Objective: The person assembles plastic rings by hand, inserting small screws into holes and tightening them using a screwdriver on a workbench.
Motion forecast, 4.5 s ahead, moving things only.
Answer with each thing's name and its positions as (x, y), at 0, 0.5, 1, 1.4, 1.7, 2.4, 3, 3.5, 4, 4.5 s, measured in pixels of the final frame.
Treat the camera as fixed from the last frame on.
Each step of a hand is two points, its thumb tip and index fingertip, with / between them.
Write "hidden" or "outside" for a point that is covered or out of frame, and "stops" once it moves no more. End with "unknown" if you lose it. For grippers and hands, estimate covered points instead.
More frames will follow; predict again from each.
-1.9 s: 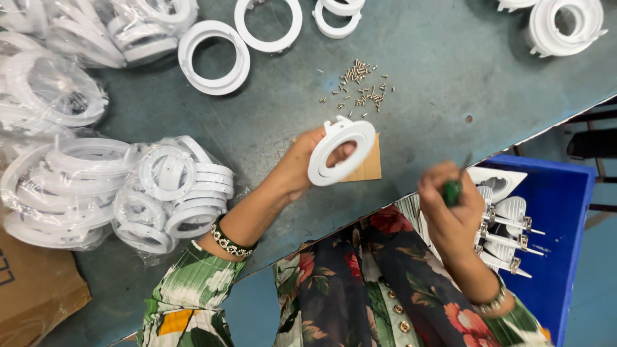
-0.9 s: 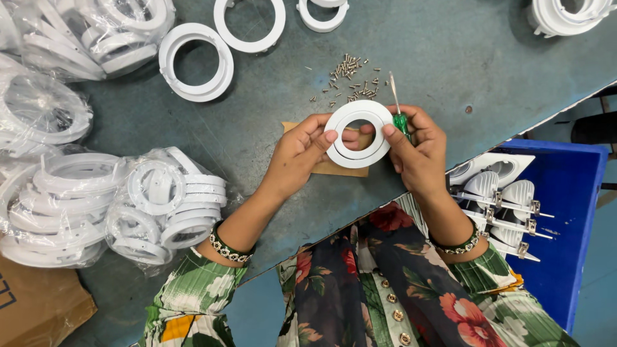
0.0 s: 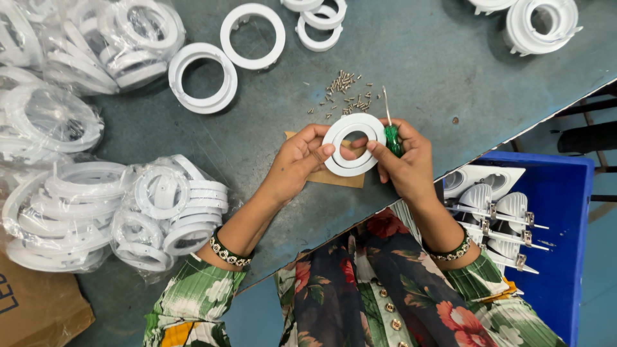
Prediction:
white plastic ring assembly: (354, 145) (353, 142) (348, 146) (349, 145) (347, 140) (350, 141) (350, 122) (347, 125) (351, 126) (356, 131)
green-handled screwdriver: (391, 132) (392, 126) (387, 128) (389, 136) (386, 127) (392, 127) (401, 123) (396, 127) (400, 127) (404, 126)
left hand: (329, 144)/(339, 136) (335, 145)/(336, 128) (331, 144)/(329, 135) (330, 143)/(328, 131) (329, 141)/(328, 128) (330, 142)/(331, 128) (335, 146)/(325, 123) (332, 142)/(333, 123) (329, 140)/(336, 121) (320, 130)/(331, 107)
right hand: (371, 142)/(373, 127) (375, 141)/(371, 125) (376, 141)/(369, 131) (367, 146)/(367, 131) (366, 139)/(364, 123) (374, 138)/(367, 123) (387, 130)/(377, 113) (379, 135)/(375, 119) (384, 133)/(376, 119) (394, 128)/(379, 118)

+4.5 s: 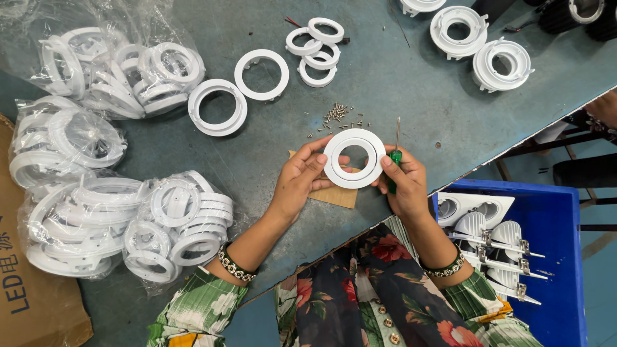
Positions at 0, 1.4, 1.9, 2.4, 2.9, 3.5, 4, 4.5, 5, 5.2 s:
white plastic ring assembly: (354, 159) (352, 157) (349, 158) (351, 158) (351, 160) (359, 161) (357, 165) (360, 163) (320, 164) (314, 180)
green-handled screwdriver: (395, 155) hidden hidden hidden (434, 143) (409, 157) (392, 163) (395, 157) (421, 144) (415, 144)
left hand: (323, 155)/(333, 139) (329, 157)/(331, 137) (328, 157)/(330, 138) (329, 158)/(331, 138) (324, 161)/(330, 140) (337, 168)/(337, 142) (338, 172)/(343, 155) (342, 169)/(346, 153) (303, 189)/(313, 166) (308, 214)/(319, 192)
right hand: (386, 157)/(374, 150) outside outside outside (419, 136)/(400, 138) (382, 158)/(376, 151) (371, 165)/(365, 160) (375, 162)/(369, 155) (411, 140)/(389, 141) (407, 141)/(383, 142)

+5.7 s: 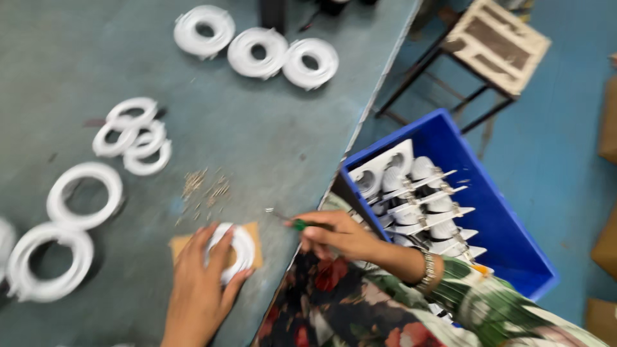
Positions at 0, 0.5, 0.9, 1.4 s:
green-handled screwdriver: (298, 224) (304, 259) (307, 267) (308, 264)
left hand: (248, 271)/(230, 231) (236, 269)/(226, 235) (236, 257)/(226, 230) (240, 254)/(230, 228)
right hand: (308, 231)/(290, 226) (311, 258)/(304, 267) (313, 263)/(311, 278) (313, 260)/(315, 277)

